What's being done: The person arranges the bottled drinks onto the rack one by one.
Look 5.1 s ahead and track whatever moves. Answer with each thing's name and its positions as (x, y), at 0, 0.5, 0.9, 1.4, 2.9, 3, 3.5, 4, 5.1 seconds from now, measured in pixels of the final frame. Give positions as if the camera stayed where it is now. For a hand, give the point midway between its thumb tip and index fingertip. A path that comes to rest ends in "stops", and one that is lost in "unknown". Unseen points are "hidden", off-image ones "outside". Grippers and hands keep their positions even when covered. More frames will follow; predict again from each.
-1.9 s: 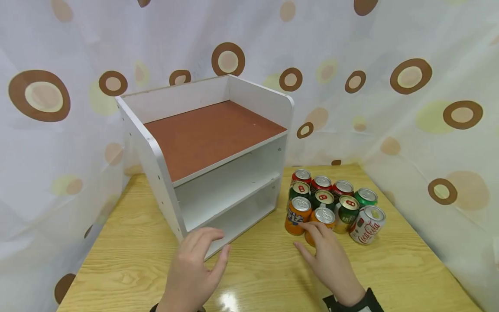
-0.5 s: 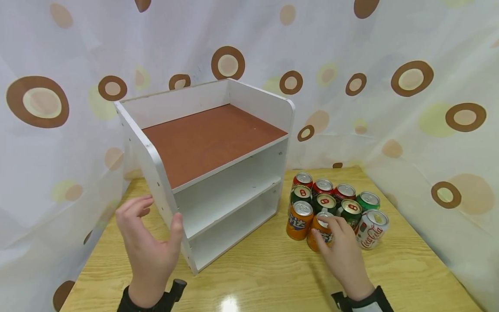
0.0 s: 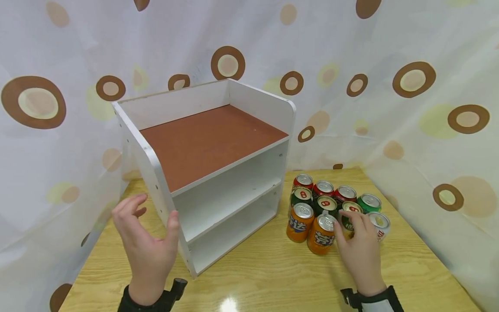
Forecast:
white Coca-Cola can: (377, 227) (377, 227) (377, 227) (377, 227) (370, 230) (370, 230) (375, 230) (381, 222) (378, 196)
left hand: (168, 202) (165, 197) (162, 196) (169, 189) (174, 185) stops
right hand: (340, 215) (361, 211) (372, 209) (384, 211) (373, 220) (373, 220) (380, 219) (385, 212) (383, 186)

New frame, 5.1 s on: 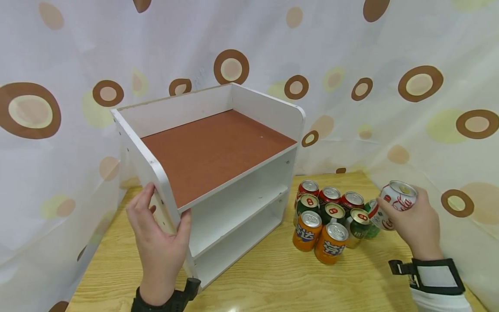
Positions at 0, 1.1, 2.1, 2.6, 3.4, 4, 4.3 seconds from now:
white Coca-Cola can: (392, 205) (368, 175) (347, 146) (335, 133) (308, 122) (285, 123) (278, 123)
right hand: (393, 192) (371, 161) (348, 133) (337, 119) (307, 108) (286, 109) (277, 111)

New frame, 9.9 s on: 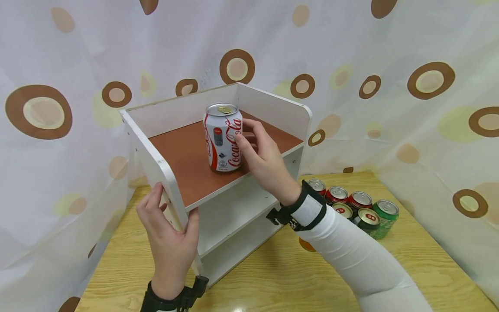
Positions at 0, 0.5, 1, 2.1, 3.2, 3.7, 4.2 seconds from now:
white Coca-Cola can: (223, 138) (215, 140) (210, 143) (199, 147) (187, 151) (183, 153) (182, 153)
right hand: (244, 130) (237, 133) (232, 135) (221, 140) (209, 145) (205, 147) (209, 151)

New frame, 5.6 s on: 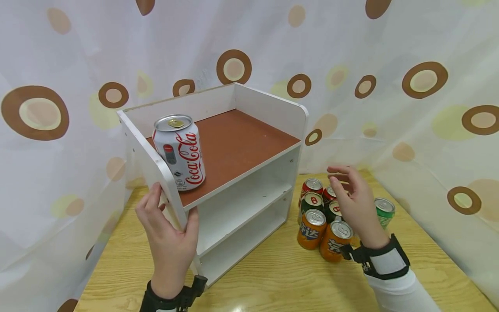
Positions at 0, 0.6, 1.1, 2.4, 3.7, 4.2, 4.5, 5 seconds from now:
orange Fanta can: (336, 242) (336, 242) (336, 242) (339, 240) (347, 230) (342, 214) (344, 204) (342, 189)
right hand: (332, 172) (344, 200) (344, 216) (337, 232) (348, 218) (343, 200) (336, 187) (330, 170)

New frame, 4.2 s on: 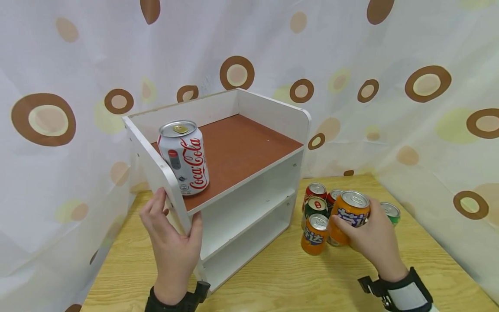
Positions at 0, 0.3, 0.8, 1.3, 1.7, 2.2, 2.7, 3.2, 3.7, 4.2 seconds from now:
orange Fanta can: (348, 218) (341, 202) (332, 185) (322, 168) (315, 155) (301, 142) (283, 126) (270, 116) (264, 110) (254, 122)
right hand: (347, 204) (340, 191) (334, 173) (322, 158) (314, 143) (301, 132) (282, 117) (271, 104) (264, 100) (255, 112)

